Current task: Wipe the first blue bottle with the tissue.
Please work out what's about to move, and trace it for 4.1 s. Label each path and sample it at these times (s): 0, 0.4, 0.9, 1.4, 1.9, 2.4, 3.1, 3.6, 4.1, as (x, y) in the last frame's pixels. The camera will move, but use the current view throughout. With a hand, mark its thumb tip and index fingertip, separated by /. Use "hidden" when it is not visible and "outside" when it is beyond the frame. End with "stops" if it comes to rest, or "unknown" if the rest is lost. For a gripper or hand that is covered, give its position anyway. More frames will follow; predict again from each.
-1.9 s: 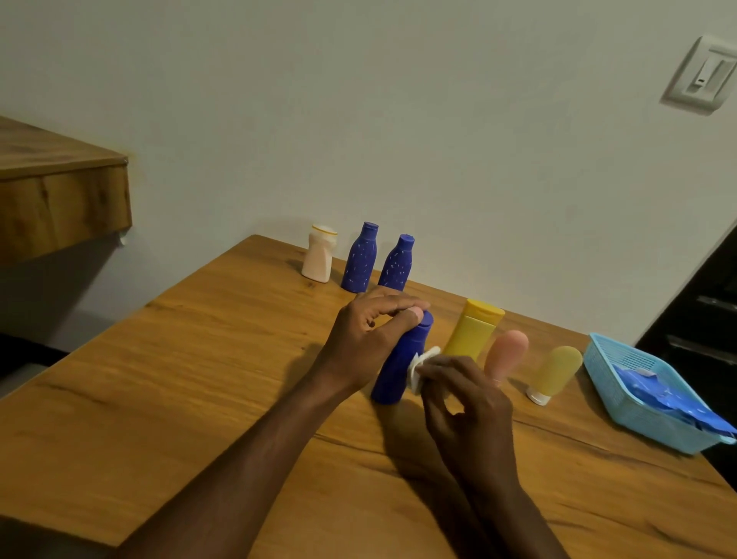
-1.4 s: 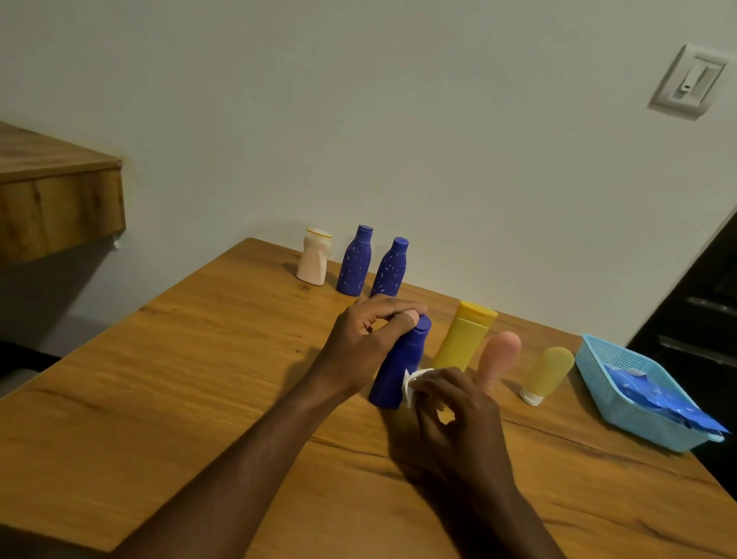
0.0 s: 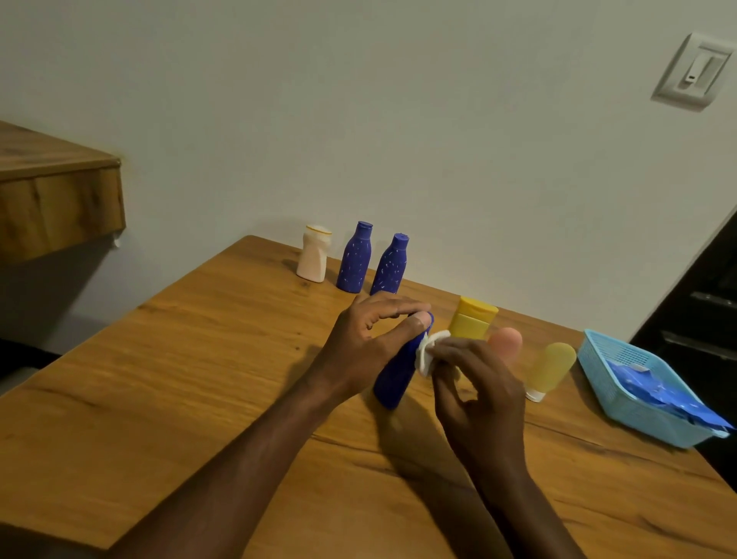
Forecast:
blue plastic bottle: (398, 371) (397, 365) (398, 367) (397, 368) (397, 370) (398, 370) (391, 364) (411, 348) (407, 336)
white tissue: (430, 349) (407, 380) (429, 397) (440, 331) (426, 315) (424, 312) (424, 400) (441, 406) (444, 404)
left hand: (419, 314)/(428, 301) (416, 316)/(422, 300) (423, 325)/(421, 304) (422, 332)/(410, 298) (422, 331)/(397, 289) (425, 333)/(399, 296) (423, 328)/(404, 302) (443, 312)/(437, 287) (426, 302)/(441, 274)
right hand: (436, 372)/(432, 350) (404, 410)/(396, 381) (432, 412)/(424, 403) (451, 346)/(440, 325) (436, 325)/(413, 311) (435, 324)/(410, 313) (429, 390)/(416, 367) (452, 399)/(439, 377) (457, 397)/(445, 378)

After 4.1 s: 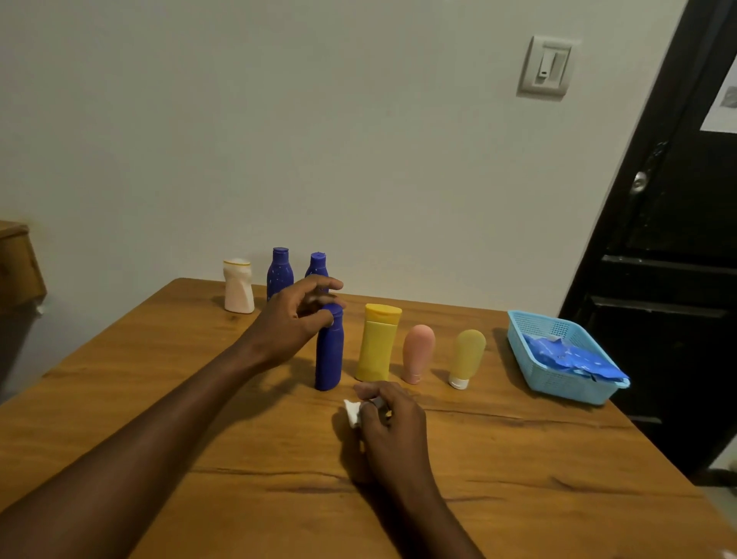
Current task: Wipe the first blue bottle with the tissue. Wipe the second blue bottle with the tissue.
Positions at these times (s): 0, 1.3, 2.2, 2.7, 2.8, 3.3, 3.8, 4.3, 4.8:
blue plastic bottle: (329, 350) (333, 342) (332, 343) (324, 333) stops
blue plastic bottle: (317, 269) (317, 269) (317, 269) (317, 269) (317, 269) (317, 269) (309, 286) (276, 269) (280, 409)
white tissue: (354, 411) (354, 410) (355, 407) (308, 335) (300, 286) (329, 249) (327, 258) (311, 223) (326, 349)
left hand: (328, 317)/(338, 287) (352, 308)/(340, 289) (349, 309)/(330, 283) (294, 283)/(289, 265) (291, 274)/(288, 258) (314, 248)/(320, 231) (321, 256)/(320, 253) (297, 235)/(295, 215) (308, 337)/(315, 318)
right hand: (367, 402)/(351, 387) (367, 401)/(351, 390) (366, 400)/(352, 394) (316, 331)/(317, 318) (306, 283)/(312, 270) (333, 241)/(329, 236) (331, 253)/(328, 247) (321, 220)/(315, 213) (339, 362)/(324, 346)

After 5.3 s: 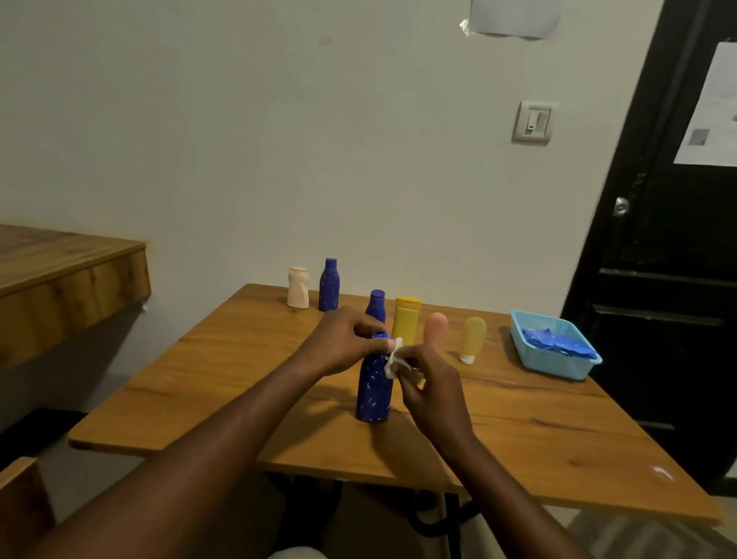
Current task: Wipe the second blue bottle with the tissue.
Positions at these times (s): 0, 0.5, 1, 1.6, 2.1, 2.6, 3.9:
blue plastic bottle: (375, 382) (374, 394) (373, 397) (364, 413) (363, 406) (365, 402) (359, 405)
white tissue: (394, 358) (392, 358) (380, 411) (378, 366) (374, 383) (394, 348) (371, 378)
left hand: (393, 341)/(391, 328) (387, 340)/(391, 344) (388, 338)/(385, 349) (379, 339)/(380, 346) (390, 336)/(386, 340) stops
right hand: (395, 370)/(393, 359) (390, 368)/(390, 354) (375, 427)/(372, 408) (376, 382)/(370, 361) (373, 396)/(371, 380) (387, 365)/(392, 342) (371, 399)/(364, 376)

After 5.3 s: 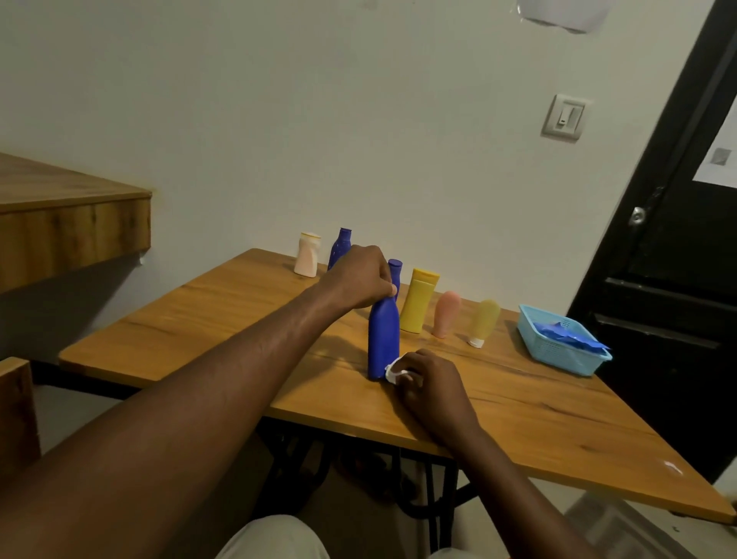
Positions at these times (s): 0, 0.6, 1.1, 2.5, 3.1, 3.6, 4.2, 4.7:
blue plastic bottle: (383, 334) (378, 341) (382, 343) (395, 351) (390, 346) (382, 350) (381, 342) (382, 344)
white tissue: (396, 371) (396, 356) (394, 387) (422, 361) (395, 370) (398, 315) (382, 381) (408, 341)
left hand: (390, 288)/(386, 290) (381, 294)/(376, 300) (380, 294)/(376, 297) (415, 307)/(421, 300) (420, 304)/(417, 302) (402, 297)/(398, 295) (404, 301)/(397, 301) (404, 303)/(399, 300)
right hand: (396, 378)/(389, 364) (398, 371)/(389, 349) (391, 408)/(384, 384) (419, 369)/(417, 356) (389, 387)/(386, 368) (395, 329)/(396, 311) (385, 390)/(376, 376) (411, 358)/(402, 341)

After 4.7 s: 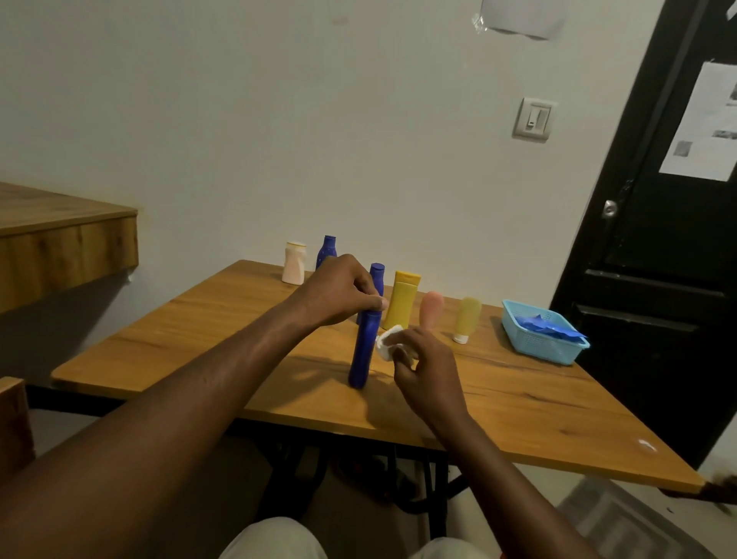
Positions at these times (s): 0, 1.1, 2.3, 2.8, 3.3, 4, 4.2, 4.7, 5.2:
white tissue: (389, 341) (384, 318) (372, 379) (376, 348) (390, 324) (373, 375) (385, 331) (367, 368) (382, 316)
right hand: (393, 357)/(384, 341) (387, 317)/(384, 307) (375, 374)/(365, 369) (375, 351)/(364, 344) (398, 326)/(386, 312) (381, 365)/(370, 364) (393, 324)/(386, 318) (378, 362)/(361, 360) (383, 324)/(365, 320)

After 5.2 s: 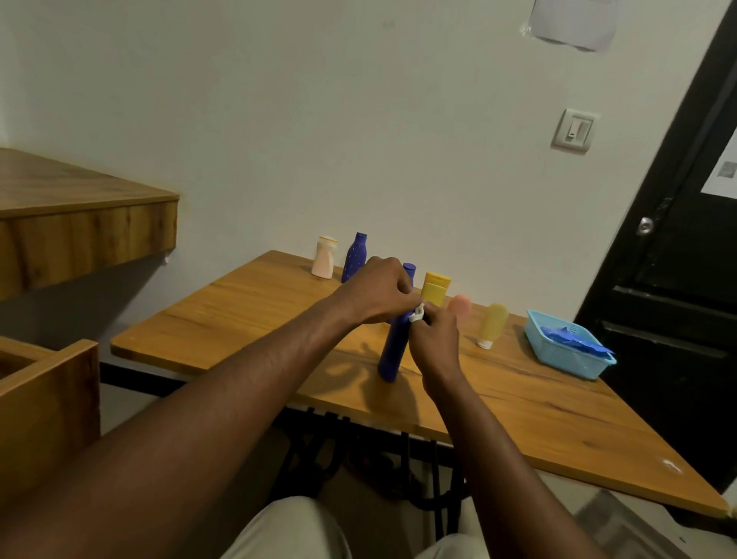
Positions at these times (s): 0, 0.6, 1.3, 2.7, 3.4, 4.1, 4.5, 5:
blue plastic bottle: (396, 343) (397, 340) (397, 341) (396, 340) (392, 338) (390, 339) (388, 336) (387, 328)
white tissue: (417, 313) (428, 298) (421, 307) (410, 366) (403, 356) (406, 333) (409, 345) (388, 343)
left hand: (413, 296)/(406, 311) (411, 302)/(412, 300) (411, 304)/(413, 298) (420, 302)/(410, 303) (414, 302)/(414, 294) (413, 300)/(406, 298) (417, 296)/(400, 294) (421, 295)/(400, 288)
right hand: (417, 321)/(399, 317) (434, 307)/(425, 288) (426, 325)/(420, 304) (409, 375)/(407, 361) (399, 366)/(392, 351) (401, 345)/(395, 330) (407, 350)/(417, 336) (389, 361)/(390, 342)

